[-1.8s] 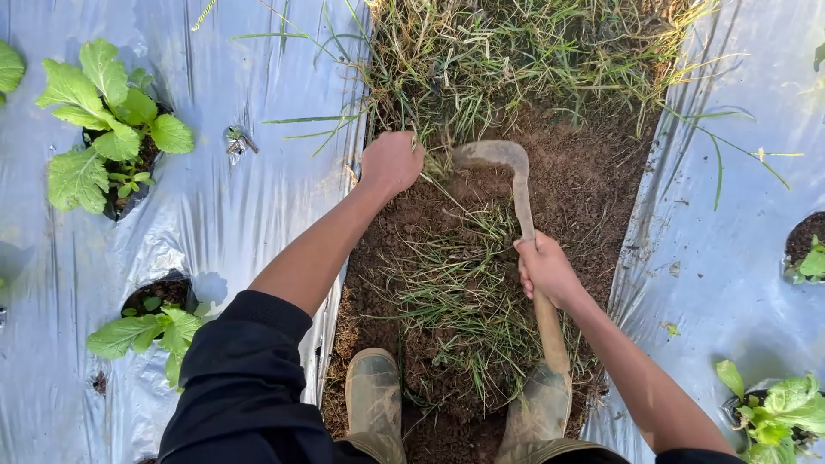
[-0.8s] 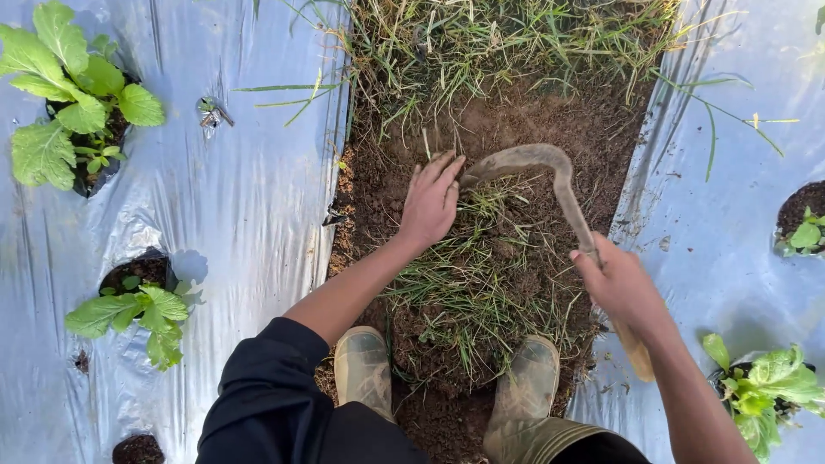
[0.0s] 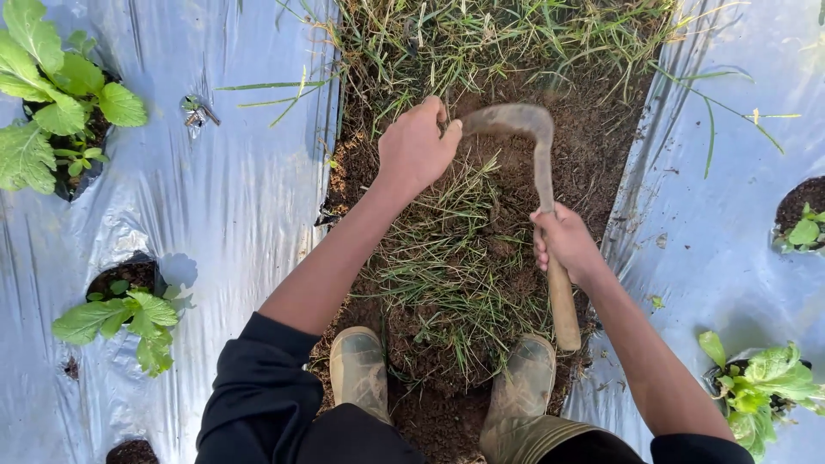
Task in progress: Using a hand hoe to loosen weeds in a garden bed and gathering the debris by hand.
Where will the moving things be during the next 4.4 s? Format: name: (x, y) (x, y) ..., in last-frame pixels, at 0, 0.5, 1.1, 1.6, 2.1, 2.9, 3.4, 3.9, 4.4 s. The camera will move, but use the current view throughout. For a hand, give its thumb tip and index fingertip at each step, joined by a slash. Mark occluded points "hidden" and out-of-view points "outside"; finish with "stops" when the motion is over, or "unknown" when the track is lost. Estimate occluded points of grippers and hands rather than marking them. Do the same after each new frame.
curved hand hoe with wooden handle: (544, 191) (578, 183) (542, 160) (530, 240) (562, 163) (514, 149) (502, 139) (495, 146) (498, 164)
left hand: (461, 128)/(444, 127) (435, 127)/(429, 122) (438, 125)/(435, 140) (420, 154)/(426, 148) (469, 237)/(470, 212) (404, 110)/(398, 120) (398, 110)/(397, 125) (400, 112)/(394, 124) (389, 117)/(388, 134)
right hand: (535, 218)/(530, 221) (561, 212)/(556, 221) (526, 190)/(521, 193) (541, 273)/(534, 266) (550, 193)/(541, 198) (502, 171)/(498, 178) (492, 159)/(487, 170) (487, 165)/(481, 175) (491, 185)/(484, 196)

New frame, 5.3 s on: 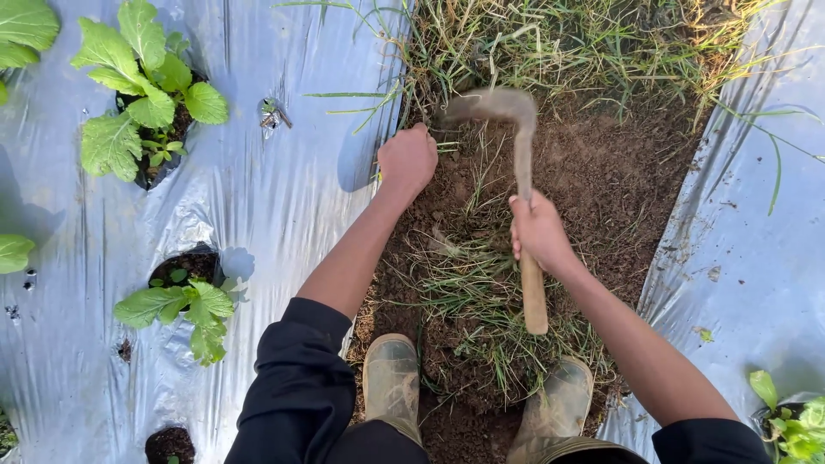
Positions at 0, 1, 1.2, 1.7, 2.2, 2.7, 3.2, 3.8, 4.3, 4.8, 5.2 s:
curved hand hoe with wooden handle: (523, 178) (557, 222) (590, 257) (598, 221) (663, 249) (657, 257) (637, 268) (589, 325) (630, 308) (581, 405) (652, 311)
large pile of grassy weeds and soil: (487, 303) (487, 303) (487, 303) (487, 303) (487, 303) (487, 303) (488, 280) (498, 284) (499, 295) (506, 305) (496, 303)
left hand: (427, 139)/(420, 133) (482, 186)/(470, 163) (483, 186)/(470, 150) (512, 226)/(512, 214) (565, 255)/(554, 203) (509, 413)/(587, 363) (450, 343)/(504, 370) (468, 447)/(460, 402) (422, 434)/(406, 418) (501, 330)/(475, 286) (434, 274)/(411, 242)
right hand: (516, 202)/(508, 206) (557, 243)/(551, 248) (586, 282)/(596, 303) (591, 244)/(582, 245) (644, 272)/(632, 277) (639, 270)/(646, 281) (633, 260)/(632, 278) (588, 355)/(594, 363) (609, 319)/(603, 319) (575, 438)/(573, 445) (631, 319)/(626, 331)

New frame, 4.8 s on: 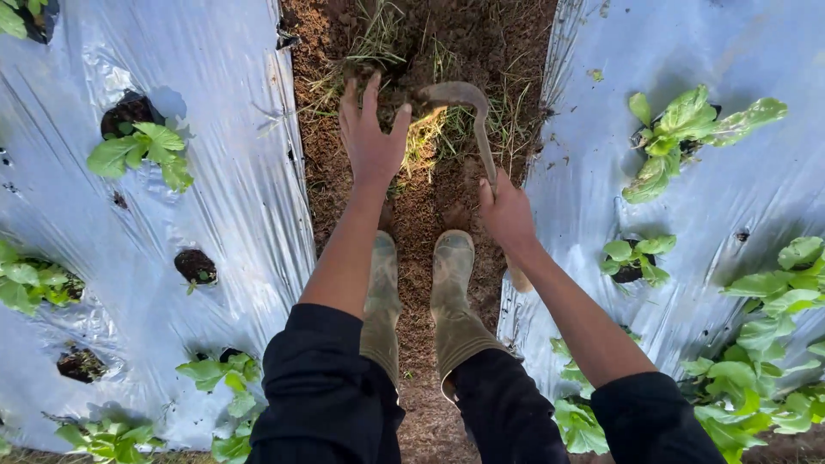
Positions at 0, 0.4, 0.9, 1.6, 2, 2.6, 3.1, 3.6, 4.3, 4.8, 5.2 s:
curved hand hoe with wooden handle: (487, 157) (546, 62) (496, 125) (525, 98) (478, 145) (484, 124) (474, 131) (463, 130) (482, 176) outside hidden
large pile of grassy weeds and soil: (419, 90) (419, 97) (420, 103) (416, 102) (415, 105) (415, 93) (418, 76) (411, 65) (382, 67) hidden hidden
left hand: (408, 107)/(379, 72) (352, 78)/(327, 55) (400, 127)/(371, 98) (418, 160)/(366, 117) (411, 132)/(371, 104) (407, 115)/(371, 94) (426, 98)/(376, 89) (429, 94)/(377, 81) (423, 141)/(351, 122) outside/(181, 432) unknown
right hand: (483, 182)/(484, 189) (529, 75)/(528, 89) (486, 141)/(481, 149) (512, 114)/(503, 127) (474, 156)/(467, 168) (483, 140)/(474, 143) (469, 147)/(460, 157) (463, 139)/(453, 152) (472, 177)/(451, 184) outside unknown

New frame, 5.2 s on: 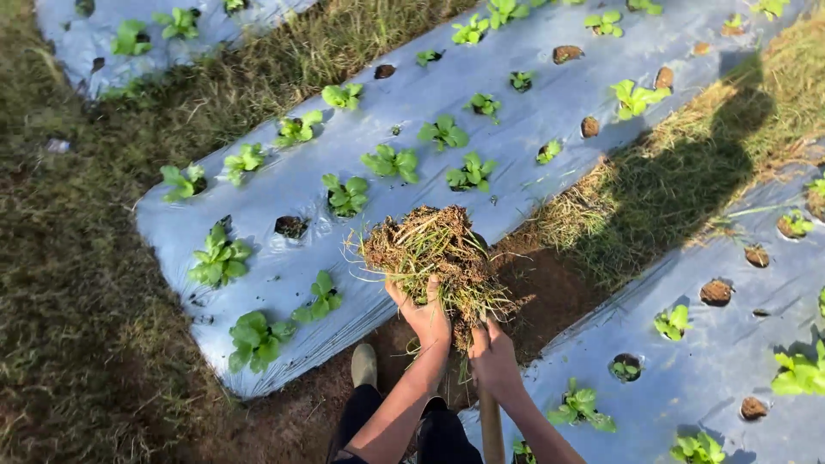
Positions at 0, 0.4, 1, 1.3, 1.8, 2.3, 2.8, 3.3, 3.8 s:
curved hand hoe with wooden handle: (483, 342) (336, 417) outside outside outside outside outside outside (10, 334)
large pile of grassy weeds and soil: (436, 262) (185, 419) outside outside outside outside outside outside outside
left hand: (432, 278)/(385, 276) (255, 378)/(215, 396) outside outside outside outside outside outside outside
right hand: (478, 334)/(492, 312) (318, 421)/(340, 394) outside outside outside outside outside outside (8, 347)/(21, 354)

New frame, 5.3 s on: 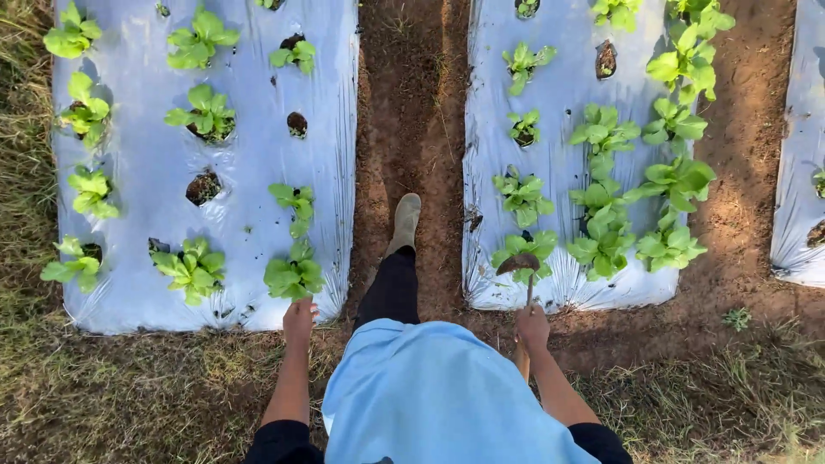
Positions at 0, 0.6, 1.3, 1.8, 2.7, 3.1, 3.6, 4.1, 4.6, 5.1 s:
curved hand hoe with wooden handle: (530, 294) (525, 139) (453, 31) (440, 69) (452, 65) (432, 85) (455, 66) (455, 67) (437, 60) (458, 56)
small clump of soil and grass scraps: hidden outside outside (403, 32) (397, 51) (400, 58) (418, 77) (415, 62) (405, 54) (397, 61)
left hand: (312, 296)/(308, 300) (387, 109)/(384, 117) (421, 109)/(418, 115) (429, 116)/(429, 117) (404, 75)/(401, 70) (392, 48)/(383, 37) (432, 98)/(439, 72) (416, 84)/(420, 78) (410, 72)/(405, 69) (429, 94)/(434, 96)
right hand: (526, 307)/(531, 308) (522, 153)/(531, 158) (450, 39)/(454, 45) (444, 77)/(443, 80) (451, 77)/(447, 81) (431, 97)/(430, 101) (452, 78)/(449, 79) (452, 80)/(450, 82) (436, 72)/(434, 74) (455, 66)/(453, 69)

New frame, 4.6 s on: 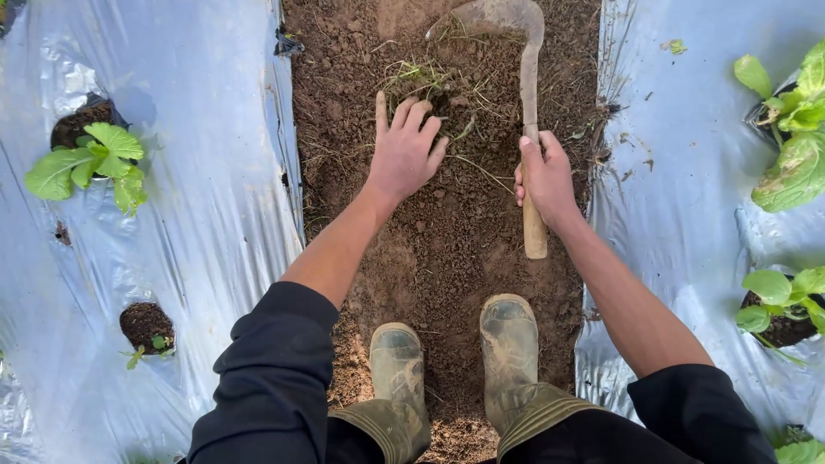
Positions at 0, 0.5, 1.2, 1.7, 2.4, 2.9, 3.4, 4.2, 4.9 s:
curved hand hoe with wooden handle: (530, 103) (603, 89) (500, 64) (528, 121) (485, 159) (480, 183) (469, 162) hidden hidden
small clump of soil and grass scraps: (432, 90) (412, 108) (412, 108) (432, 104) (445, 107) (448, 103) (431, 89) hidden hidden
left hand: (449, 139)/(434, 128) (502, 184)/(514, 188) (399, 136)/(373, 111) (404, 124)/(390, 100) (409, 121)/(395, 100) (402, 118)/(385, 98) (389, 100)/(373, 82) unknown
right hand: (527, 140)/(518, 144) (589, 124)/(582, 128) (500, 99)/(491, 105) (529, 168)/(524, 170) (490, 191)/(484, 198) (480, 206)/(470, 212) (471, 189)/(462, 196) unknown

